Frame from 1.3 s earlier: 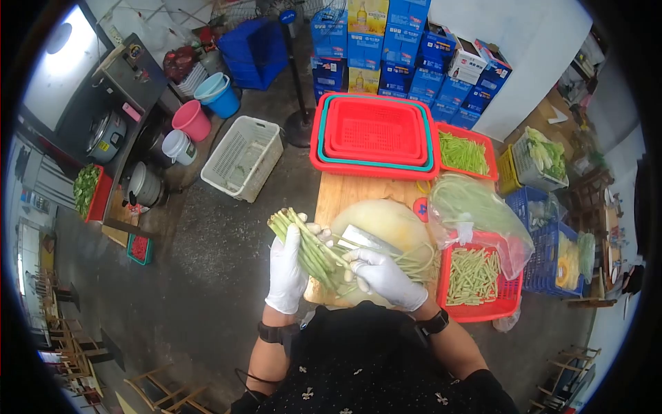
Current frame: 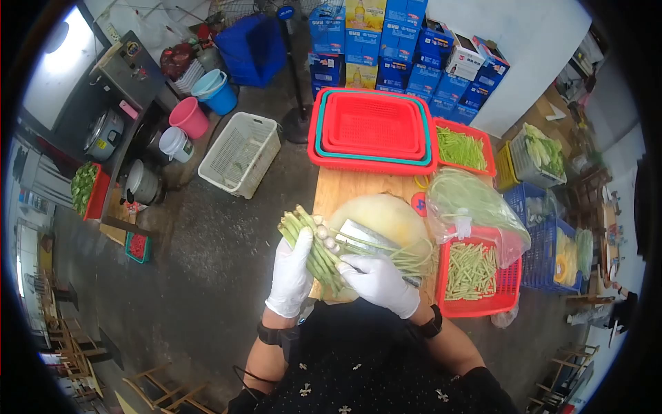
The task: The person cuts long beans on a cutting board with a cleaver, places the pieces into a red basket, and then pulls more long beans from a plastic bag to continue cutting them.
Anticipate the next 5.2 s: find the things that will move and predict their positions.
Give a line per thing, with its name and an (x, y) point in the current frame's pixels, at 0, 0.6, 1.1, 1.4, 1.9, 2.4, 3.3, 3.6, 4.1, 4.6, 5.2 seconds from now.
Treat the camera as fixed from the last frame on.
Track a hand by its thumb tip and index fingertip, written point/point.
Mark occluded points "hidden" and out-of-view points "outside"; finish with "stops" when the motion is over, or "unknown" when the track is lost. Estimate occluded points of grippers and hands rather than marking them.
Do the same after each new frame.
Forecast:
bunch of long beans: (309, 246) (270, 274) (284, 269) (302, 245) (299, 242) (298, 251) (265, 284) (266, 281) (287, 249) (287, 248) (294, 249)
single long bean: hidden (359, 240) (356, 226) (332, 221) (313, 238) hidden hidden hidden hidden hidden hidden
left hand: (305, 229)/(316, 217) (248, 253)/(255, 239) (272, 249)/(278, 243) (295, 225)/(301, 214) (287, 222)/(294, 211) (288, 232)/(294, 222) (243, 269)/(245, 258) (245, 265)/(249, 253) (272, 233)/(274, 224) (275, 234)/(277, 222) (280, 232)/(284, 220)
right hand: (341, 274)/(341, 264) (375, 249)/(378, 247) (366, 235)/(366, 230) (350, 236)/(349, 229) (335, 257)/(330, 244) (336, 265)/(329, 253) (350, 259)/(350, 257) (350, 255)/(349, 253) (327, 262)/(326, 252) (327, 264)/(331, 255) (324, 265)/(326, 257)

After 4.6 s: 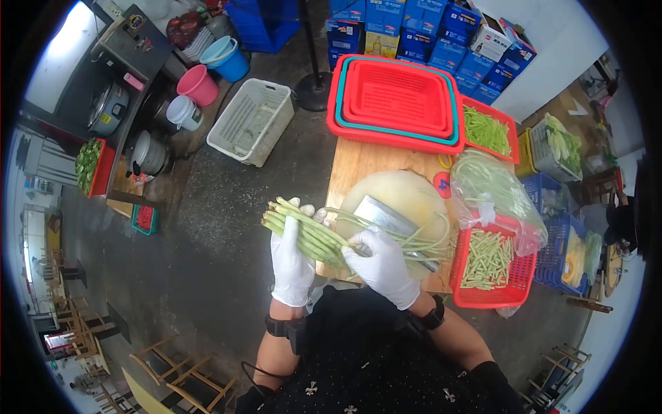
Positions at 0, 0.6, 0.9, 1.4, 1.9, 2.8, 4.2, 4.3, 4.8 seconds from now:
bunch of long beans: (305, 232) (312, 233) (311, 233) (312, 231) (311, 226) (275, 261) (279, 273) (286, 267) (315, 237)
left hand: (291, 216)/(294, 201) (298, 215)/(303, 200) (296, 215)/(300, 199) (302, 218)/(308, 200) (304, 217)/(315, 195) (243, 234)/(249, 232) (242, 249)/(251, 248) (259, 239)/(268, 238) (302, 219)/(307, 209)
right hand: (348, 250)/(353, 241) (345, 251)/(348, 243) (346, 248)/(348, 243) (333, 246)/(332, 236) (332, 240)/(333, 232) (404, 248)/(404, 244) (404, 244)/(401, 235) (401, 243)/(398, 233) (348, 256)/(346, 243)

